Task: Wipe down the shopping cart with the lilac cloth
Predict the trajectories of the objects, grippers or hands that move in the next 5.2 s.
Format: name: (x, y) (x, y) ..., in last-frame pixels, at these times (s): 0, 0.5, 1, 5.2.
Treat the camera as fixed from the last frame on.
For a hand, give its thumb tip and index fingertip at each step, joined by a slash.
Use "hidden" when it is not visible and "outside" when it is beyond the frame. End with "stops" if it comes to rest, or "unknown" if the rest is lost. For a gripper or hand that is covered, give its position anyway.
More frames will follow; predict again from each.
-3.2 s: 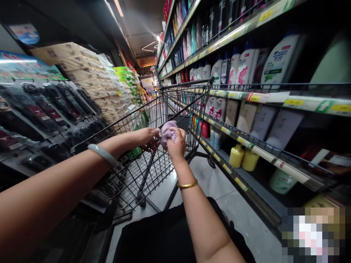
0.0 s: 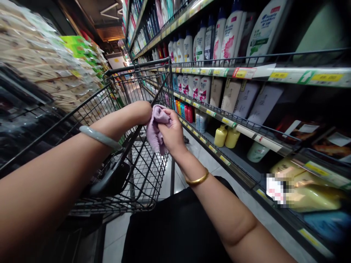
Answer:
lilac cloth: (157, 127) (157, 128) (160, 135) (139, 128)
black wire shopping cart: (127, 139) hidden hidden (110, 136)
right hand: (162, 125)/(162, 115) (160, 128)/(160, 120) (161, 133)/(159, 125) (147, 135)/(139, 130)

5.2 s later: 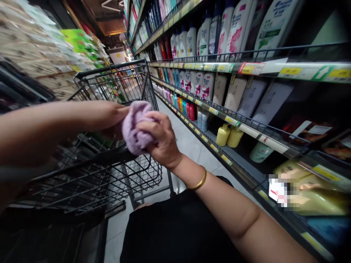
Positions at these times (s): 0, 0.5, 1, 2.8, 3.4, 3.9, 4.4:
lilac cloth: (137, 127) (152, 136) (160, 150) (176, 119) (173, 109) (185, 115) (193, 120)
black wire shopping cart: (107, 135) (108, 129) (99, 134) (112, 135) (115, 129) (126, 125) (136, 122)
left hand: (127, 106)/(122, 122) (134, 134)/(123, 154) (138, 131)/(126, 151) (164, 100)/(158, 115) (160, 120)/(157, 126) unknown
right hand: (145, 135)/(137, 129) (156, 139)/(151, 132) (160, 146)/(156, 141) (178, 122)/(178, 115) (175, 118)/(173, 109) unknown

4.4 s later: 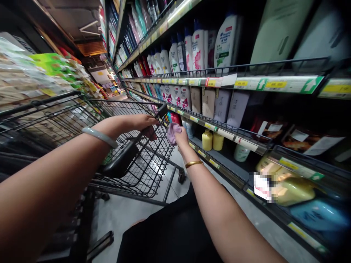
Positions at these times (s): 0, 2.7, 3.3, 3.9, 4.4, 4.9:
lilac cloth: (173, 132) (167, 134) (156, 135) (150, 136) (168, 138) (172, 135)
black wire shopping cart: (110, 145) (106, 144) (100, 143) (90, 146) (89, 148) (94, 146)
left hand: (158, 123)/(160, 127) (160, 113)/(153, 126) (133, 141)/(123, 159) (120, 142)/(119, 161) (129, 137)/(131, 154) (145, 127)/(147, 140)
right hand: (174, 133)/(173, 128) (169, 135)/(167, 125) (161, 138)/(158, 126) (157, 143)/(152, 131) (169, 140)/(166, 129) (171, 135)/(170, 125)

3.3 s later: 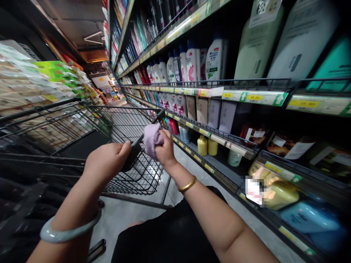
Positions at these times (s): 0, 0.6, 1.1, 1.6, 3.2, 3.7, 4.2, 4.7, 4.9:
lilac cloth: (152, 139) (147, 140) (164, 142) (167, 139) hidden (168, 132) (172, 131) (169, 143) (168, 132)
black wire shopping cart: (101, 146) (93, 148) (92, 150) (96, 149) (102, 148) (127, 142) (114, 143) (87, 150) (85, 151)
left hand: (131, 144)/(121, 160) (119, 145)/(118, 162) (127, 140)/(128, 156) (142, 132)/(143, 144) (151, 125)/(152, 132) (158, 119)/(155, 125) (140, 131)/(141, 139) (139, 137)/(140, 141) (140, 138)/(139, 143)
right hand: (157, 142)/(154, 131) (153, 146)/(148, 136) (164, 144)/(162, 134) (166, 139)/(166, 130) unknown

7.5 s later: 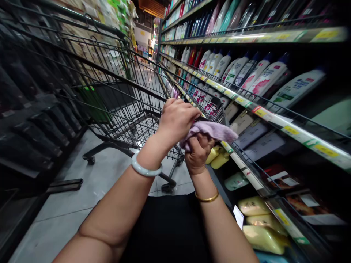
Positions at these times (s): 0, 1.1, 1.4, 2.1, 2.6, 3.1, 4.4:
lilac cloth: (208, 132) (214, 128) (220, 125) (198, 123) (208, 124) (218, 123) (222, 119)
black wire shopping cart: (137, 108) (157, 107) (165, 109) (158, 108) (154, 107) (159, 114) (166, 131)
left hand: (197, 112)/(198, 115) (187, 102)/(176, 104) (197, 106)/(181, 109) (173, 100)/(157, 103) (185, 103)/(166, 109) (188, 107)/(171, 112) (198, 118)/(179, 125)
right hand: (193, 139)/(188, 137) (197, 131)/(194, 124) (210, 130)/(207, 125) (188, 132)/(183, 128) (199, 128)/(194, 124) (211, 125)/(205, 123) (224, 121)/(223, 111)

